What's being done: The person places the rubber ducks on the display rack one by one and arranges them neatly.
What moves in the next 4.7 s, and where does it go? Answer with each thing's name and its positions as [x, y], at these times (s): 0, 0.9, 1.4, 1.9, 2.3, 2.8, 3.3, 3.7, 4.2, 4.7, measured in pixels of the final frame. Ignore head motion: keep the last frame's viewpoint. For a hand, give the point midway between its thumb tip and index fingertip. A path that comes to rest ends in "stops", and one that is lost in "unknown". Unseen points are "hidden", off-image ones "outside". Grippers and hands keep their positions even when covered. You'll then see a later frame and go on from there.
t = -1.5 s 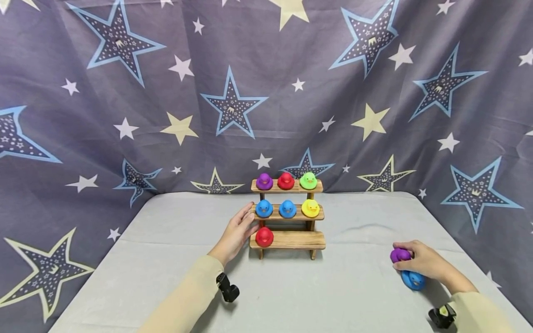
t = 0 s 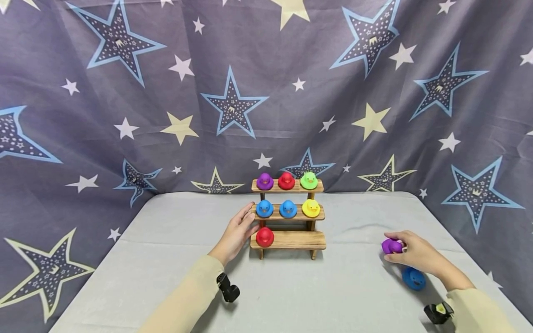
purple rubber duck: [392, 247] [346, 245] [317, 244] [296, 240] [290, 238] stops
right hand: [378, 245] [332, 243] [304, 244] [286, 239] [281, 237] [279, 237] [279, 237] [280, 237] [282, 238] [295, 243]

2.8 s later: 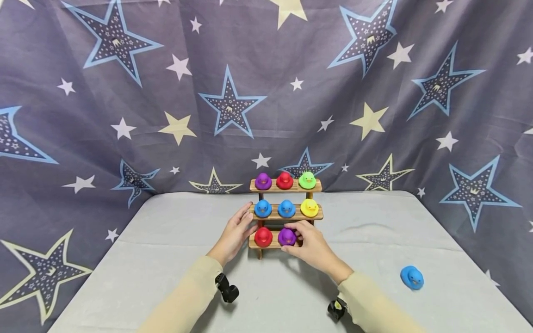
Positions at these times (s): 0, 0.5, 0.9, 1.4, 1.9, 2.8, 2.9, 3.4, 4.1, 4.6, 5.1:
right hand: [278, 236] [278, 237] [279, 237] [281, 237] [294, 243] [341, 250] [348, 252] [381, 260] [400, 276] stops

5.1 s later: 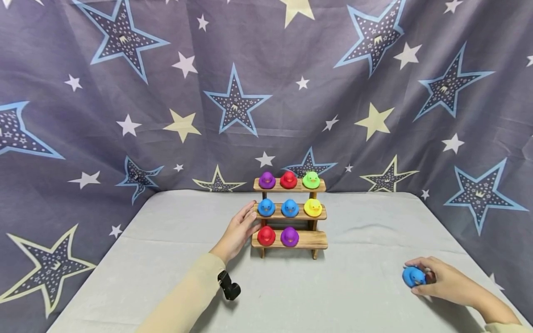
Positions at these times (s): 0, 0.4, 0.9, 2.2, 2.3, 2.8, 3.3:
blue rubber duck: [414, 277] [410, 271] [400, 265] [332, 243] [327, 242] [319, 240] [318, 238]
right hand: [402, 276] [399, 271] [388, 264] [321, 242] [317, 242] [310, 240] [308, 238]

